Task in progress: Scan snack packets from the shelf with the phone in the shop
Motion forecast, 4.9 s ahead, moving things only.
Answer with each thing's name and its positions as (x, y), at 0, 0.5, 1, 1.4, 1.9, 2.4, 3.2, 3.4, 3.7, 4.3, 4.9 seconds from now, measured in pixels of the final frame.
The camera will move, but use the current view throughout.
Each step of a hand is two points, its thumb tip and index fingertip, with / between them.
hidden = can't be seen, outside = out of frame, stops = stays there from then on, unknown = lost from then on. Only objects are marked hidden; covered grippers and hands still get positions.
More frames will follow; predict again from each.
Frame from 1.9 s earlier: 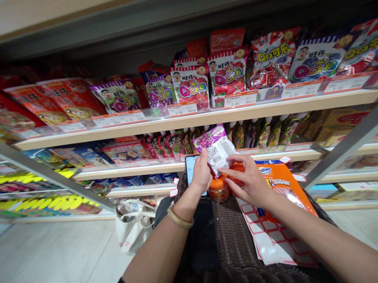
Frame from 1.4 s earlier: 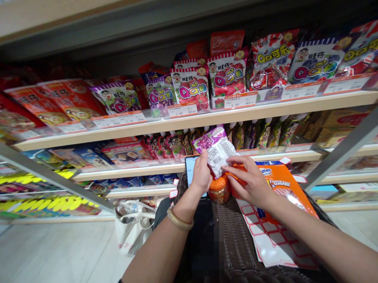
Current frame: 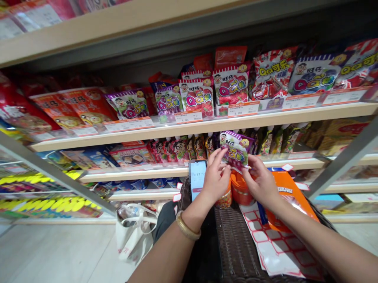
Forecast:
purple grape QQ gummy packet: (236, 151) (229, 131) (164, 99) (166, 100) stops
purple grape QQ gummy packet: (129, 105) (129, 105) (129, 105) (129, 105) (129, 105) (129, 106) (138, 100) (194, 133) (237, 143) (236, 157) (237, 156)
left hand: (229, 166)/(228, 150) (207, 152)/(208, 151) (154, 113)/(155, 110) (153, 115)/(160, 114) (161, 123)/(168, 117) (133, 124)/(139, 113) (107, 107)/(94, 76) (175, 139)/(173, 116) (223, 158)/(226, 141) (229, 166)/(230, 154) (228, 165)/(227, 155)
right hand: (241, 168)/(239, 156) (237, 152)/(238, 153) (178, 109)/(171, 103) (178, 110)/(174, 108) (168, 123)/(167, 117) (158, 118)/(157, 114) (144, 120)/(128, 92) (195, 148)/(193, 126) (240, 153)/(241, 139) (241, 166)/(240, 150) (239, 165)/(250, 146)

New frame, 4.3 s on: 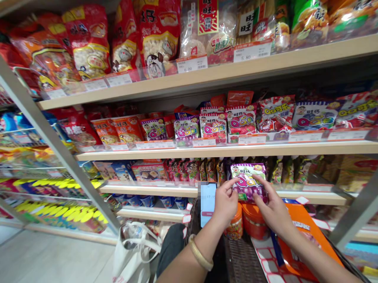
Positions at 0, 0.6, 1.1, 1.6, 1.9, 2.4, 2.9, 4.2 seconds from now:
purple grape QQ gummy packet: (248, 182) (249, 181) (255, 178) (235, 178) (234, 179) (234, 179) (234, 179) (251, 177)
left hand: (241, 191)/(241, 178) (240, 189)/(239, 179) (245, 193)/(243, 176) (238, 185)/(242, 181) (228, 177)/(237, 180) (225, 176)/(234, 180) (224, 176)/(234, 180) (249, 193)/(247, 175)
right hand: (253, 191)/(251, 176) (251, 191)/(261, 173) (254, 191)/(256, 182) (242, 208)/(237, 188) (243, 209)/(233, 194) (243, 210)/(232, 199) (244, 210)/(233, 199) (244, 201)/(249, 183)

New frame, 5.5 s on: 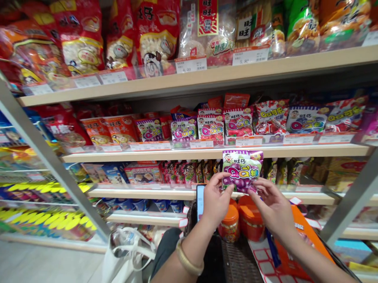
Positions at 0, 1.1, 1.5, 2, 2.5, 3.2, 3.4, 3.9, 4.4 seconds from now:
purple grape QQ gummy packet: (242, 171) (183, 132) stops
purple grape QQ gummy packet: (150, 130) (150, 130) (150, 130) (158, 130) (168, 137) (238, 177) (238, 182) stops
left hand: (233, 185)/(231, 175) (172, 142)/(177, 143) (148, 142)/(155, 135) (143, 140)/(149, 132) (151, 153)/(148, 133) (243, 188)/(232, 167) (241, 193)/(230, 171) (239, 193)/(227, 171) (237, 193)/(226, 171)
right hand: (250, 190)/(252, 185) (189, 140)/(193, 145) (174, 143)/(170, 142) (157, 140)/(156, 134) (167, 156)/(168, 130) (245, 188)/(247, 167) (243, 193)/(247, 170) (243, 194)/(247, 171) (242, 195)/(249, 172)

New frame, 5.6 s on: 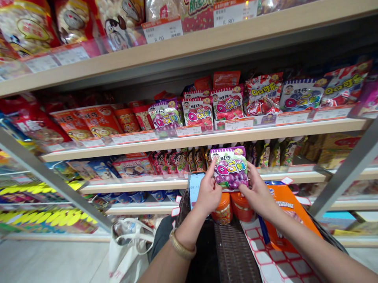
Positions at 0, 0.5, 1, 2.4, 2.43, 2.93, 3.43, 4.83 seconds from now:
purple grape QQ gummy packet: (229, 169) (235, 164) (230, 167) (218, 169) (218, 169) (218, 168) (225, 168) (167, 111)
left hand: (224, 187)/(217, 157) (222, 179)/(220, 164) (234, 181)/(229, 169) (213, 166)/(219, 173) (213, 166)/(219, 172) (211, 167)/(217, 170) unknown
right hand: (238, 184)/(237, 160) (236, 179)/(239, 166) (233, 184)/(232, 172) (229, 198)/(217, 190) (229, 198)/(217, 191) (230, 197)/(220, 191) (226, 196)/(231, 179) (174, 123)/(172, 102)

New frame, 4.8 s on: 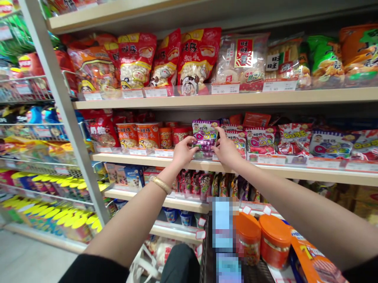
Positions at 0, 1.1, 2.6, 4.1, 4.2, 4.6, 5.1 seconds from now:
orange Ovaltine biscuit bag: hidden hidden hidden (208, 122) (215, 120) (225, 134) (230, 139)
left hand: (197, 148)/(197, 143) (196, 150)/(198, 147) (200, 133)/(201, 132) (197, 121)/(195, 121) unknown
right hand: (212, 147)/(214, 130) (211, 150)/(208, 141) (204, 135)/(206, 130) (224, 130)/(216, 114) (230, 132)/(223, 115) (241, 140)/(237, 134) (244, 144)/(236, 135)

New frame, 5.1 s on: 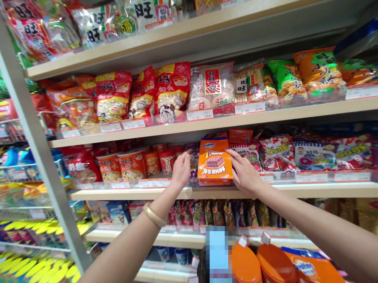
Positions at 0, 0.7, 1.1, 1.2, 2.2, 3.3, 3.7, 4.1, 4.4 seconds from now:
orange Ovaltine biscuit bag: (215, 162) (260, 208) (265, 223) (265, 226) (267, 229) (263, 228) (262, 232) (266, 241) (267, 249)
left hand: (188, 156)/(193, 152) (254, 238)/(236, 210) (262, 252)/(251, 232) (262, 254)/(252, 236) (272, 271)/(253, 233) (250, 253)/(256, 244) (265, 277)/(255, 249) (263, 265)/(258, 254) (249, 251)/(255, 249)
right hand: (230, 167)/(221, 157) (290, 227)/(272, 206) (289, 260)/(274, 227) (282, 259)/(270, 229) (284, 261)/(270, 233) (279, 277)/(278, 230) (281, 281)/(277, 234) (289, 275)/(274, 239) (295, 269)/(273, 244)

